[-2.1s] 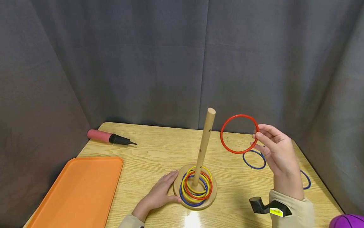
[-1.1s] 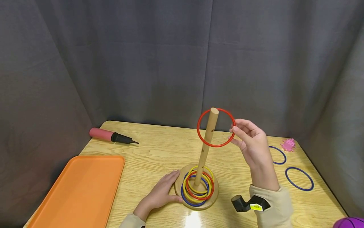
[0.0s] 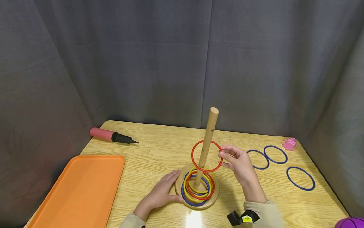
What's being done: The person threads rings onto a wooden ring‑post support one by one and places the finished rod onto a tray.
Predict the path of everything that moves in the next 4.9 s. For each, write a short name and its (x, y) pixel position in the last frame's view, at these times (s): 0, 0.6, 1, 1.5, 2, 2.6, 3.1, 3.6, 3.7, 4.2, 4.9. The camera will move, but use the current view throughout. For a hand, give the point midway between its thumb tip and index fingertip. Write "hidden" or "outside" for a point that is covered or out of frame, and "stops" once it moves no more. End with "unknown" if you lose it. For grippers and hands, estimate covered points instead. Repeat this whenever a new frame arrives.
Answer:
red plastic ring: (207, 156) (204, 171) (203, 177) (203, 181) stops
right hand: (218, 149) (213, 161) (211, 166) (211, 169) (215, 170) (235, 162) (255, 157) (277, 158) (280, 158) (291, 164) (293, 172)

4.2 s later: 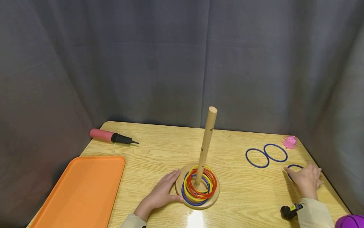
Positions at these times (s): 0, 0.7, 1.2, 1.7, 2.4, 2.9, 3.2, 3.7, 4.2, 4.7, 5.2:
blue plastic ring: (301, 177) (300, 177) (296, 176) (285, 177) (274, 182) (267, 185) (267, 184) (267, 184) (267, 185) (267, 190) (267, 192)
right hand: (292, 163) (294, 171) (290, 170) (278, 170) (265, 177) (259, 179) (259, 179) (259, 179) (258, 179) (259, 173) (263, 176)

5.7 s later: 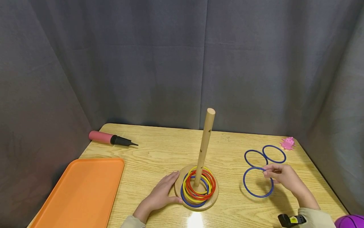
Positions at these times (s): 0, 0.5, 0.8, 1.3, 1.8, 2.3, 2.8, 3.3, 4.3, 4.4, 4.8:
blue plastic ring: (259, 182) (252, 169) (250, 160) (244, 146) (234, 135) (226, 115) (215, 128) (210, 148) (204, 181) stops
right hand: (258, 167) (256, 156) (256, 149) (253, 138) (245, 127) (240, 113) (228, 125) (220, 142) (208, 166) stops

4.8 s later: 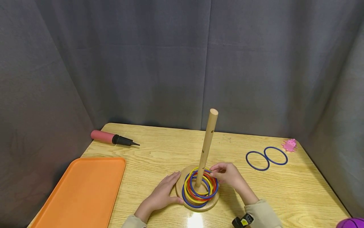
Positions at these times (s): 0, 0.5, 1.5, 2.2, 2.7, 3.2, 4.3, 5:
blue plastic ring: (258, 161) (258, 161) (258, 161) (257, 162) (256, 168) (253, 165) (236, 133) (219, 121)
right hand: (210, 169) (219, 164) (253, 147) (257, 154) (257, 158) (256, 155) (238, 124) (232, 117)

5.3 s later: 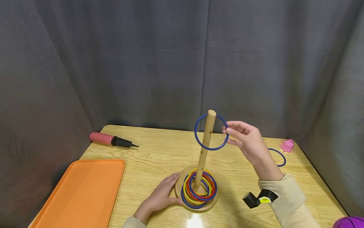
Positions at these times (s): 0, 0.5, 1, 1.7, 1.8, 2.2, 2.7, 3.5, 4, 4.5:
blue plastic ring: (212, 132) (209, 149) (206, 169) (204, 183) stops
blue plastic ring: (274, 158) (274, 158) (274, 158) (274, 158) (274, 158) (274, 158) (274, 158) (274, 157) (265, 161) (260, 170)
right hand: (224, 126) (219, 141) (214, 157) (210, 169) (210, 170) (227, 157) (259, 145) (271, 155) (263, 159) (259, 167)

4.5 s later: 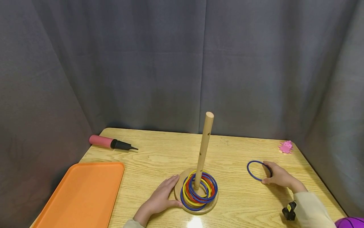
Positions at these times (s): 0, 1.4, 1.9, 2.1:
blue plastic ring: (259, 171) (249, 154) (242, 136) hidden
right hand: (259, 169) (254, 150) (250, 134) unknown

